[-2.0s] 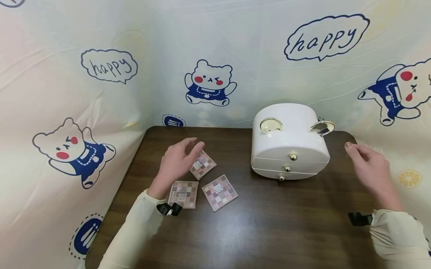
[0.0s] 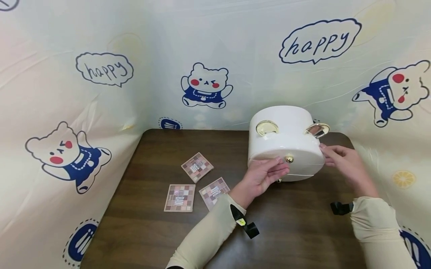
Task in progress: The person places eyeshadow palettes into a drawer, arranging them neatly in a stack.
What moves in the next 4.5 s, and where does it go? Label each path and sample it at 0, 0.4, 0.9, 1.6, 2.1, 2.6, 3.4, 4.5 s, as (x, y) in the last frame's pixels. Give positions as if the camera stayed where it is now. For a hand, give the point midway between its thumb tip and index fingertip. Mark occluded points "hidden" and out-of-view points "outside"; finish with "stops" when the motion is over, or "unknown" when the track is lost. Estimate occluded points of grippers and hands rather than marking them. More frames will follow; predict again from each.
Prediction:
white drawer with gold knob: (288, 155) (288, 156) (289, 156) (289, 162) (289, 168) (290, 172) stops
left hand: (278, 160) (283, 159) (285, 158) (286, 167) (286, 179) (288, 190) (289, 198) (238, 194)

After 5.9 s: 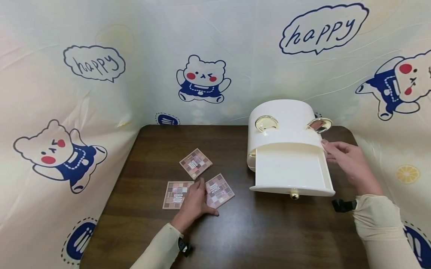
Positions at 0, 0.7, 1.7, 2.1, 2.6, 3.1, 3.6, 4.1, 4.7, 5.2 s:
square eyeshadow palette: (218, 191) (219, 192) (217, 181) (219, 174) (237, 170) (254, 167) (268, 168) (275, 167) (282, 167) (280, 169)
left hand: (204, 195) (204, 194) (201, 183) (201, 176) (217, 170) (235, 166) (249, 165) (257, 163) (265, 163) (266, 166)

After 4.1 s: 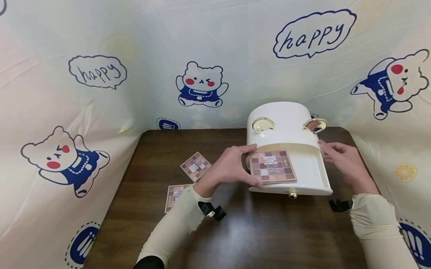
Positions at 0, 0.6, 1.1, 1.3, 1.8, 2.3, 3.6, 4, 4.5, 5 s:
left hand: (254, 164) (263, 163) (263, 166) (263, 168) (259, 169) (239, 167) (188, 177) (179, 183) (173, 192) (172, 198)

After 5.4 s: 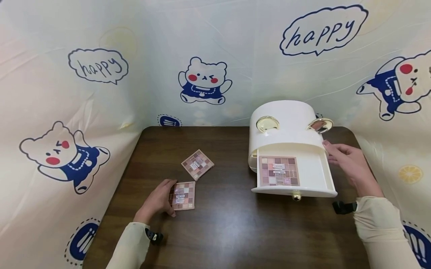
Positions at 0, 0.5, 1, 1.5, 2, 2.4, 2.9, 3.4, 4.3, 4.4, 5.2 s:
square eyeshadow palette: (182, 196) (182, 197) (182, 195) (183, 190) (187, 186) (191, 183) (197, 181) (202, 182) (227, 169) (231, 167) (245, 161)
left hand: (169, 198) (170, 198) (171, 196) (173, 190) (176, 185) (179, 181) (185, 178) (190, 175) (210, 165) (213, 164) (228, 157)

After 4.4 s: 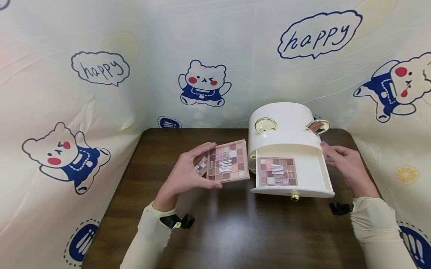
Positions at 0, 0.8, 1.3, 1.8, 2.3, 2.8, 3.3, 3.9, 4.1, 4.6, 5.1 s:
square eyeshadow palette: (228, 162) (241, 157) (255, 159) (267, 161) (276, 165) (280, 166) (280, 168) (280, 170) stops
left hand: (212, 164) (227, 157) (241, 159) (251, 161) (260, 165) (266, 165) (266, 165) (267, 166) (268, 168) (267, 170) (251, 160)

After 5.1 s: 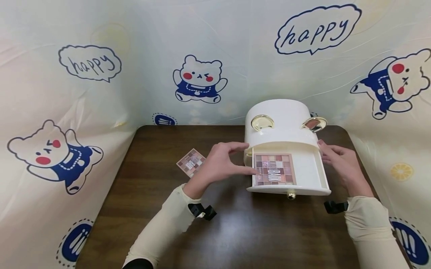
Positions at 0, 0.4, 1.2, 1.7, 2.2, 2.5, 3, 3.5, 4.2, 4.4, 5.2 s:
square eyeshadow palette: (192, 163) (192, 163) (192, 163) (192, 163) (192, 163) (192, 163) (194, 165) (193, 165) (195, 158) (198, 158) (228, 163)
left hand: (247, 159) (227, 156) (197, 154) (188, 157) (181, 162) (181, 165) (181, 169) (180, 168) (179, 159) (181, 157) (203, 155)

